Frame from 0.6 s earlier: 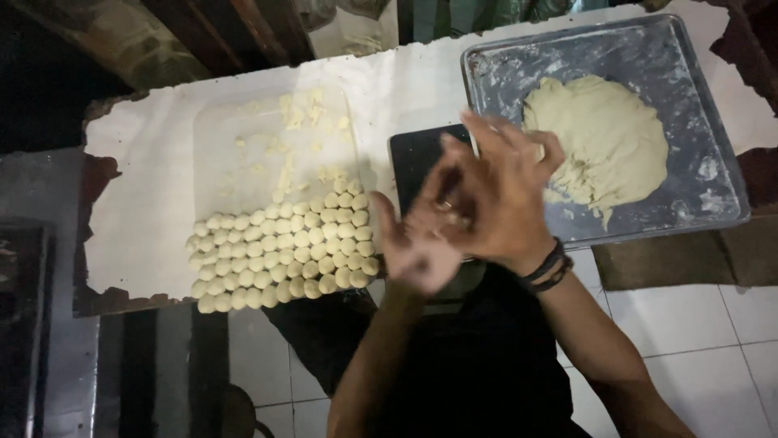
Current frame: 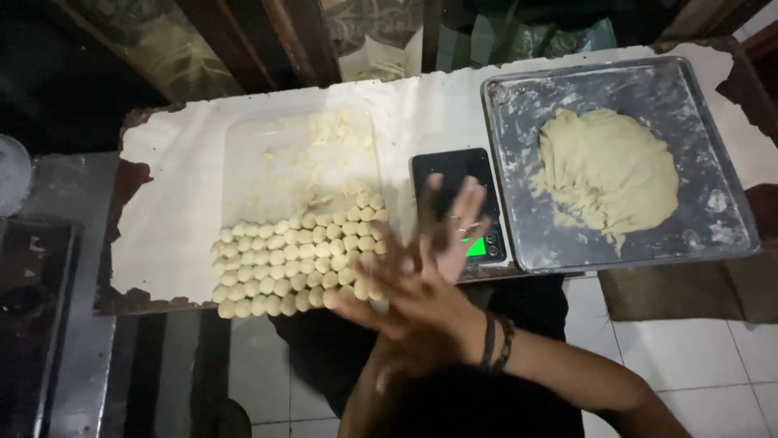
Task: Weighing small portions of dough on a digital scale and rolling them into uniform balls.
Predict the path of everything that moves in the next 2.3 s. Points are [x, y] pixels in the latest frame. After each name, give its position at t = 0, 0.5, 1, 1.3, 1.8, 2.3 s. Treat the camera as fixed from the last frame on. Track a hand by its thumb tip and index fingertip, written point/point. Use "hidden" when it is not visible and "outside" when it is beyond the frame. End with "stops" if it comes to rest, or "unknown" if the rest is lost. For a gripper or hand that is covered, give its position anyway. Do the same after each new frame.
small dough ball: hidden hidden hidden [446, 155] [453, 182] [453, 182]
left hand: [403, 228]/[440, 182] [403, 284]/[407, 227] [392, 201]/[431, 170] [443, 155]/[454, 146] [410, 275]/[408, 270] [408, 278]/[403, 276]
right hand: [353, 314]/[369, 265] [401, 263]/[410, 201] [434, 214]/[451, 143] [530, 170]/[522, 146] [631, 176]/[635, 171] [601, 187]/[609, 183]

